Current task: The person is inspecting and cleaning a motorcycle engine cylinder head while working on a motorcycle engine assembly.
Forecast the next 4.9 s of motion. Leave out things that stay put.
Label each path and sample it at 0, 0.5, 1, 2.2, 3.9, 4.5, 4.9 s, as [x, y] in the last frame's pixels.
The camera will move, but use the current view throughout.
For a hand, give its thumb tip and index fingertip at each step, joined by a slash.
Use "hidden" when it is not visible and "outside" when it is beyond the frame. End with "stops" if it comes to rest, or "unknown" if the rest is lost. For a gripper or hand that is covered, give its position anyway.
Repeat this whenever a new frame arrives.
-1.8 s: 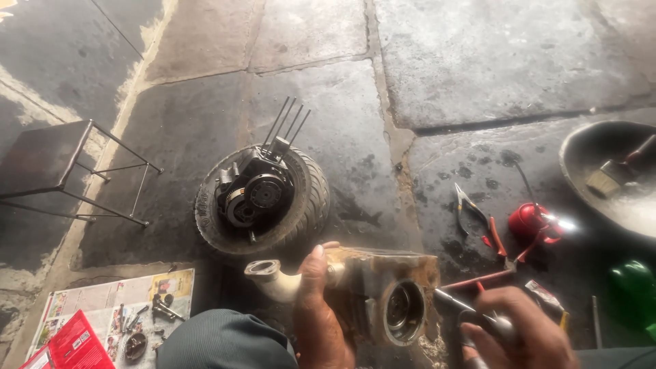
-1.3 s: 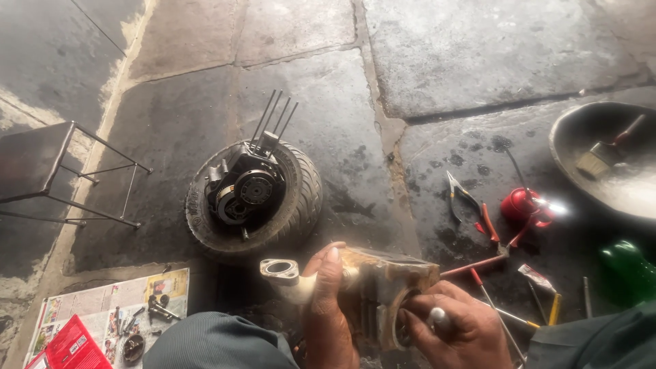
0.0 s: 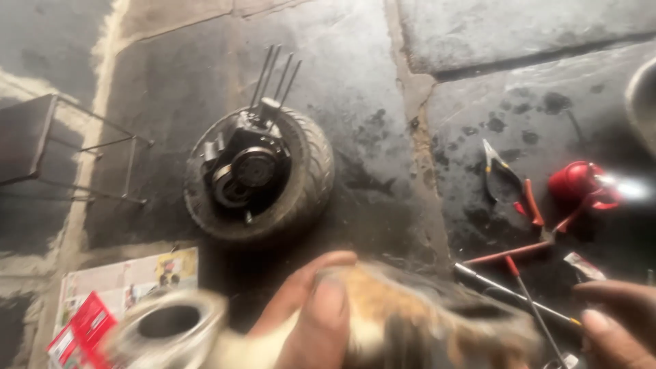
engine cylinder head with intake pipe: [395, 328] [417, 286] [402, 321] [396, 312] [397, 307] [394, 323] [394, 322]
steel chisel rod: hidden hidden hidden [558, 363] hidden [488, 347] [465, 362]
left hand: [331, 286]/[346, 268] [362, 227]/[361, 226] [368, 256]/[371, 250] [325, 258]/[362, 277] [317, 257]/[351, 259] [320, 269]/[351, 263] [329, 275]/[361, 271]

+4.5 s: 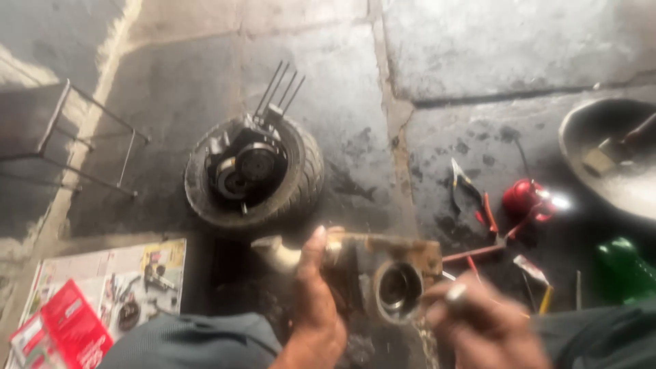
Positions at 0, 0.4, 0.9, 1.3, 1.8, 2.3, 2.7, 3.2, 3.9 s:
engine cylinder head with intake pipe: [377, 277] [377, 276] [373, 274] [370, 273] [370, 281] [370, 289] [373, 293] [373, 292] [343, 273]
steel chisel rod: [451, 297] [433, 317] [451, 306] [457, 311] [462, 316] [427, 307] [448, 311] [450, 309] [488, 272]
left hand: [318, 229]/[342, 232] [325, 234]/[349, 240] [328, 231]/[342, 233] [313, 228]/[337, 238] [309, 233]/[337, 240] [327, 241]/[349, 255] [340, 246]/[353, 258] [342, 244]/[349, 250] [277, 240]/[317, 241]
right hand: [445, 319]/[438, 306] [401, 333]/[404, 315] [424, 331]/[426, 326] [451, 338]/[438, 334] [444, 317]/[445, 309] [433, 301]/[416, 271] [425, 299]/[418, 275] [423, 295]/[424, 277] [472, 278]/[480, 266]

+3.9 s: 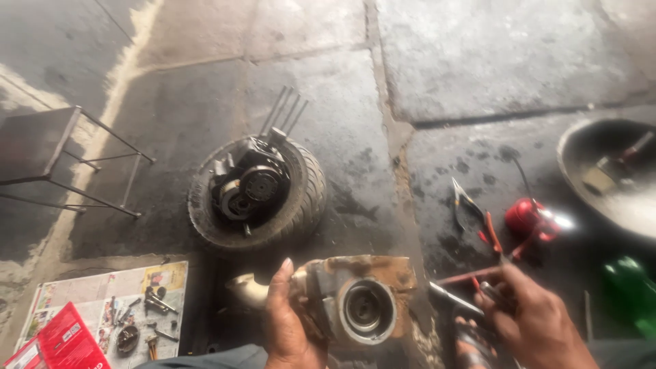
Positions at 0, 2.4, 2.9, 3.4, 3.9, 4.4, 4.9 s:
engine cylinder head with intake pipe: [348, 297] [370, 277] [362, 282] [368, 286] [362, 286] [351, 272] [338, 269]
steel chisel rod: [494, 294] [412, 311] [435, 286] [445, 291] [443, 293] [465, 289] [460, 290]
round finned cover with green gasket: hidden hidden hidden hidden hidden [387, 267] [372, 260]
left hand: [283, 264]/[322, 264] [362, 249]/[357, 251] [347, 253]/[348, 262] [354, 255]/[354, 265] [349, 254]/[352, 264] [323, 243]/[321, 253] [305, 243]/[300, 252]
right hand: [478, 300]/[485, 287] [427, 287]/[413, 301] [413, 315]/[401, 269] [415, 326]/[407, 276] [410, 325]/[404, 278] [451, 266]/[445, 258] [456, 269]/[451, 259]

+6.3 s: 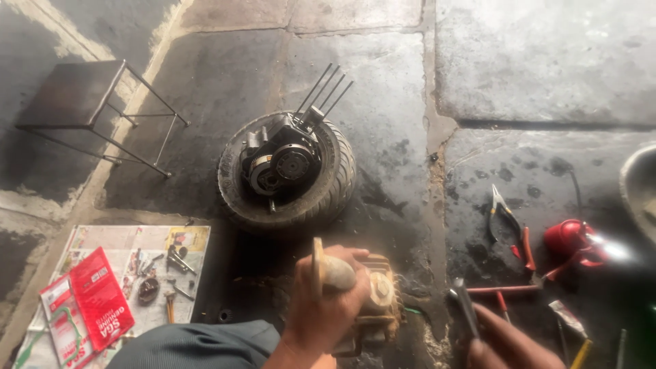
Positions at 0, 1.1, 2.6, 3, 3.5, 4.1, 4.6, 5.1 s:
engine cylinder head with intake pipe: [369, 299] [379, 305] [354, 288] [347, 291] [367, 302] [358, 293] [350, 288] [353, 294]
steel chisel rod: [466, 311] [496, 309] [469, 280] [461, 275] [430, 277] [441, 272] [453, 271] [485, 285]
round finned cover with green gasket: hidden hidden [442, 300] [431, 292] [442, 260] stops
left hand: [360, 273]/[359, 281] [373, 267]/[379, 264] [339, 267]/[332, 282] [328, 271]/[321, 286] [357, 285]/[343, 304] [345, 276]/[337, 296] [327, 269]/[318, 285] [320, 268]/[315, 282]
right hand: [473, 336]/[471, 304] [472, 343]/[474, 315] [462, 298]/[459, 305] [446, 288]/[453, 303] [403, 306]/[401, 292] [416, 298]/[416, 296] [449, 277]/[438, 272] [474, 303]/[532, 244]

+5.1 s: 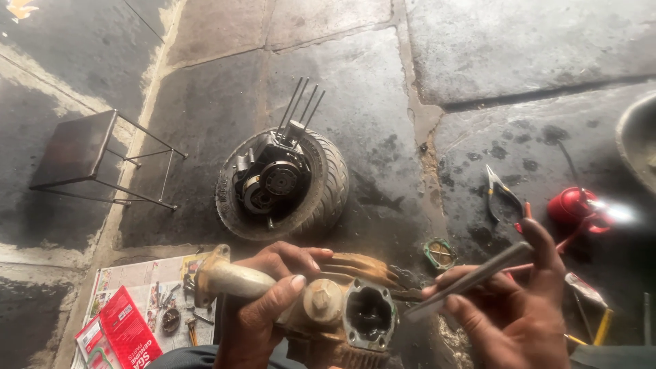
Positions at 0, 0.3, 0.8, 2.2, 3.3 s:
engine cylinder head with intake pipe: [330, 307] [335, 310] [334, 314] [336, 286] [346, 288]
steel chisel rod: [469, 280] [464, 282] [482, 286] [440, 272] [425, 313]
left hand: [294, 286]/[292, 301] [296, 286]/[292, 301] [297, 287]/[290, 298] [311, 260]/[310, 259] [323, 272]/[322, 282]
right hand: [460, 299]/[511, 231] [444, 305]/[504, 242] [443, 301]/[509, 244] [427, 282]/[432, 285] [408, 320]/[409, 312]

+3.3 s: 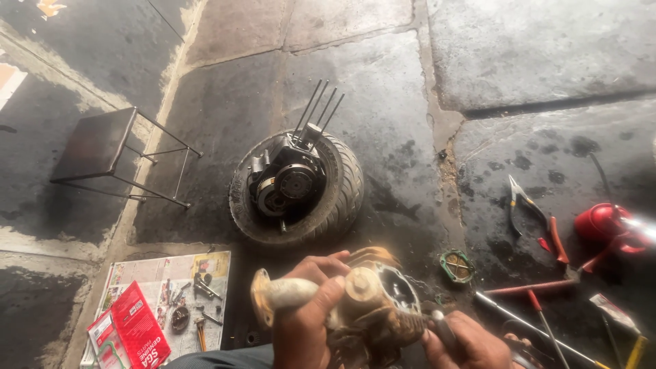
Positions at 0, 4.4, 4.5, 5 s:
engine cylinder head with intake pipe: [364, 302] [346, 322] [353, 323] [361, 329]
steel chisel rod: [444, 330] hidden hidden [334, 328]
left hand: [340, 284]/[339, 294] [297, 345]/[276, 362] [297, 347]/[286, 354] [332, 317]/[297, 310]
right hand: [426, 336]/[427, 328] [403, 341]/[408, 330] [401, 329]/[394, 326] [410, 332]/[380, 333]

